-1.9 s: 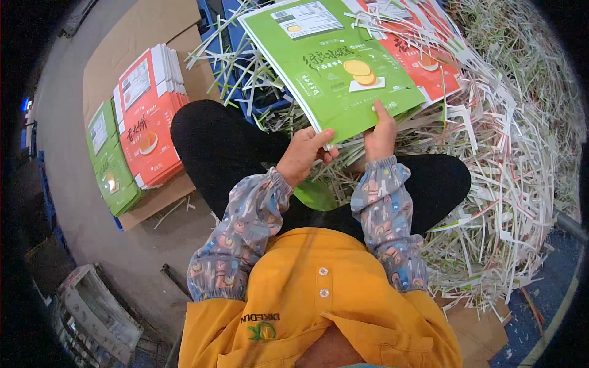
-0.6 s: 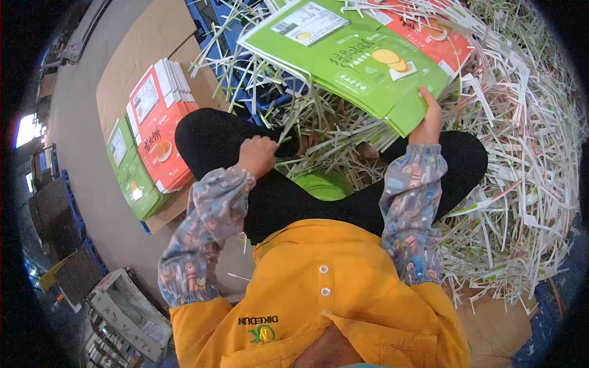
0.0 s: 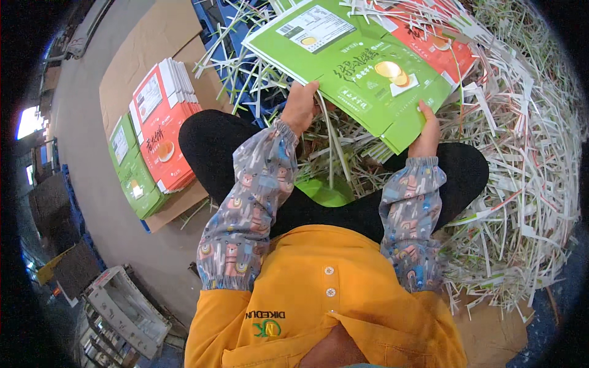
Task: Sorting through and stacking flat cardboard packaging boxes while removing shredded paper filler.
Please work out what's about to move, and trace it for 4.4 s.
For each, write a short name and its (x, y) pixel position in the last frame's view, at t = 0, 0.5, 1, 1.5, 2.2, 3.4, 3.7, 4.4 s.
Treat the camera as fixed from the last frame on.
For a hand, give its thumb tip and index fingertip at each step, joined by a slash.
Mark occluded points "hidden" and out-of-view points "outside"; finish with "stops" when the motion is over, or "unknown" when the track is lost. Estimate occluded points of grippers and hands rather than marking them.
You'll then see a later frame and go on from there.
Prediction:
bundle of green flat boxes: (350, 64) (351, 66) (354, 66) (354, 69) (358, 77) (294, 66) (295, 60) (257, 69)
bundle of red flat boxes: (431, 39) (430, 41) (425, 32) (415, 22) (404, 18) (393, 41) (399, 36) (384, 42)
bunch of green-white paper trim strips: (327, 120) (277, 117) (240, 126) (274, 73) (236, 35) hidden hidden hidden
left hand: (316, 80)/(318, 75) (296, 94)/(297, 91) (264, 66)/(266, 57) (257, 40)/(259, 44) (226, 36)/(212, 35) (264, 113)/(269, 109) (270, 103)/(271, 92) (197, 111)/(205, 102)
right hand: (423, 101)/(417, 98) (428, 105)/(420, 101) (437, 104)/(425, 99) (436, 109)/(428, 106) (443, 114)/(430, 109) (416, 95)/(408, 92) (404, 84)/(403, 83) (415, 98)/(419, 93)

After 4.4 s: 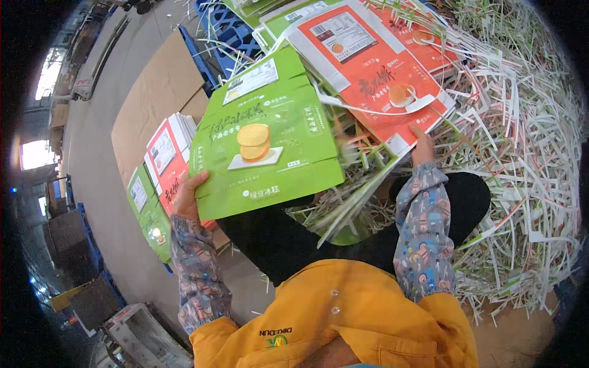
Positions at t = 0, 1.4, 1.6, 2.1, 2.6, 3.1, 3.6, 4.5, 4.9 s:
bundle of green flat boxes: (258, 129) (195, 211) (203, 206) (223, 196) (190, 199) (295, 121) (360, 124) (358, 111) (358, 118)
bundle of red flat boxes: (373, 78) (377, 78) (379, 73) (375, 68) (362, 79) (274, 83) stops
left hand: (209, 174)/(215, 163) (153, 286)/(146, 257) (154, 293)/(144, 264) (158, 274)/(153, 238) (142, 291)/(132, 256) (226, 187)/(231, 159) (327, 170)/(327, 167) (342, 151)/(358, 147) (350, 183)/(366, 186)
right hand: (410, 129)/(413, 123) (311, 84)/(311, 65) (316, 82)/(320, 59) (317, 51)/(324, 29) (323, 62)/(324, 41) (409, 83)/(378, 92) (411, 120)/(410, 112) (382, 144)/(391, 110) (392, 124)/(400, 94)

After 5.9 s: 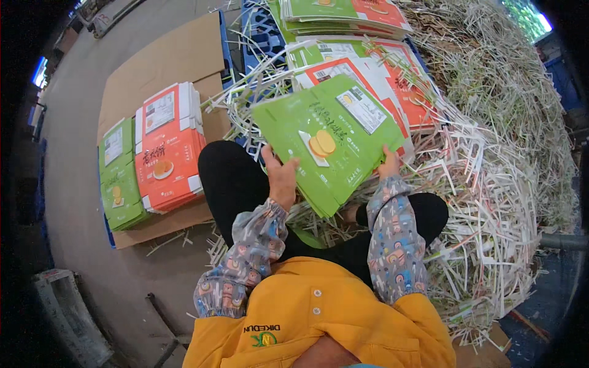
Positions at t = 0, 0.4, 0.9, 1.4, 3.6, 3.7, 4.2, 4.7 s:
bundle of green flat boxes: (333, 133) (327, 111) (270, 107) (262, 121) (121, 170) stops
bundle of red flat boxes: (354, 78) (354, 78) (354, 78) (354, 78) (353, 114) (359, 115) (359, 119) (354, 123)
white L-shaped cardboard trim strip: hidden hidden hidden hidden (352, 158) (362, 159) (359, 166) (353, 171)
left hand: (295, 160)/(277, 145) (242, 155)/(224, 126) (185, 184)/(163, 168) (216, 198)/(209, 188) (312, 141)/(311, 138) (336, 152)/(334, 151) (341, 148)/(335, 143) (340, 184)/(327, 175)
right hand: (379, 152)/(383, 145) (401, 138)/(390, 126) (377, 118)/(359, 100) (359, 82)/(341, 70) (390, 155)/(397, 152) (402, 145)/(409, 140) (411, 154)/(415, 151) (410, 150)/(414, 149)

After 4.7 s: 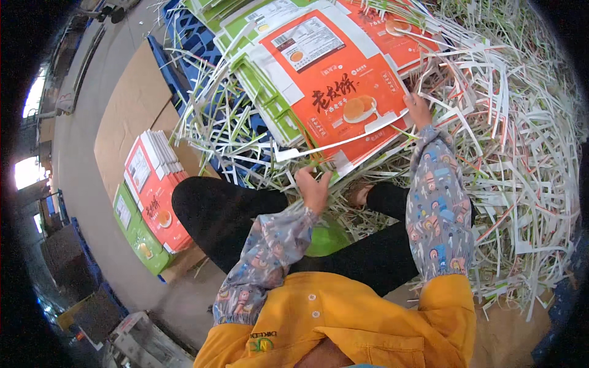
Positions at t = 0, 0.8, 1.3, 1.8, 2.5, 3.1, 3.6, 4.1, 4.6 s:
bundle of red flat boxes: (329, 85) (323, 109) (324, 118) (312, 122) (308, 122) (303, 118) (288, 118) (286, 120) (292, 119)
white L-shaped cardboard trim strip: (345, 142) (399, 140) (329, 174) (304, 208) (290, 214) (279, 220) (311, 224) (306, 220) (308, 206)
bunch of red-white paper trim strips: hidden hidden hidden (394, 167) (391, 180) (393, 189) (383, 161) (379, 167) (371, 167)
left hand: (328, 172)/(311, 166) (307, 156)/(313, 145) (321, 166)/(322, 155) (316, 167)/(325, 155) (299, 165)/(304, 151) (285, 162)/(287, 145) (287, 157)/(285, 144) (289, 159)/(287, 147) (296, 160)/(293, 147)
right hand: (405, 97)/(410, 93) (427, 115)/(430, 111) (397, 167)/(389, 159) (370, 181)/(376, 163) (362, 189)/(359, 181) (355, 196)/(349, 191) (365, 167)/(362, 166) (360, 173)/(356, 174) (360, 165)/(355, 167)

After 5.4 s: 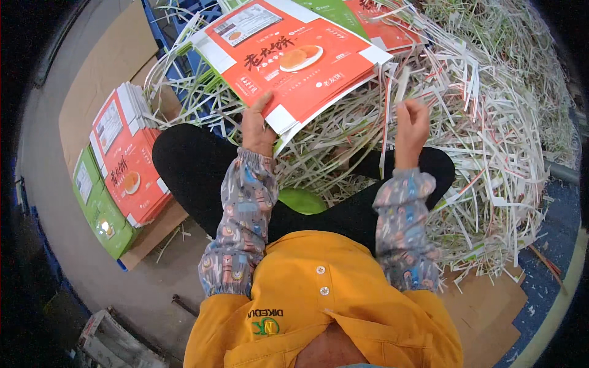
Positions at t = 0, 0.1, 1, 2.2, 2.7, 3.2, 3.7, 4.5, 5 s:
bundle of red flat boxes: (281, 53) (281, 54) (287, 54) (281, 61) (284, 60) (291, 58) (318, 66) (349, 71) (359, 74)
bunch of red-white paper trim strips: (331, 103) (333, 101) (362, 113) (392, 74) (395, 62) (395, 54) hidden hidden hidden
bunch of long white-green trim strips: hidden hidden hidden hidden hidden (173, 64) (184, 85) (205, 80) (210, 83)
left hand: (267, 92)/(266, 86) (272, 93)/(271, 86) (264, 92)/(268, 86) (261, 101)/(260, 94) (264, 100)/(264, 92) (279, 98)/(279, 91) (316, 139)/(317, 139) (358, 144)/(352, 146) (278, 90)/(263, 91)
right hand: (394, 103)/(399, 103) (370, 107)/(364, 112) (353, 123)/(349, 131) (387, 97)/(401, 78) (388, 70)/(389, 76) (387, 103)/(381, 101) (382, 92)/(379, 87) (406, 104)/(404, 97) (416, 109)/(413, 102)

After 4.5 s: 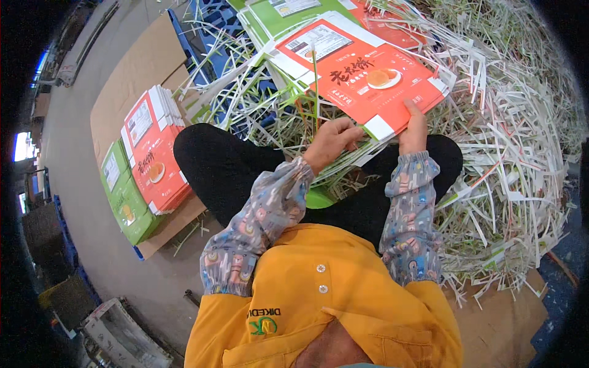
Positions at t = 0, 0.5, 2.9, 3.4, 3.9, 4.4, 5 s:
bundle of red flat boxes: (354, 72) (363, 73) (334, 84) (317, 88) (313, 98) (300, 95) (224, 89)
bunch of long white-green trim strips: (225, 81) (230, 84) (237, 35) (246, 29) (246, 35) (238, 33) (401, 37)
left hand: (360, 134)/(357, 138) (289, 90)/(278, 92) (299, 108)/(299, 113) (302, 120)/(304, 114) (292, 138)/(293, 130) (255, 130)/(261, 118) (131, 159)/(141, 123)
right hand: (410, 98)/(410, 94) (419, 102)/(418, 98) (363, 133)/(363, 125) (358, 121)/(358, 128) (357, 90)/(365, 96) (366, 80)/(368, 83) (433, 33)/(436, 36)

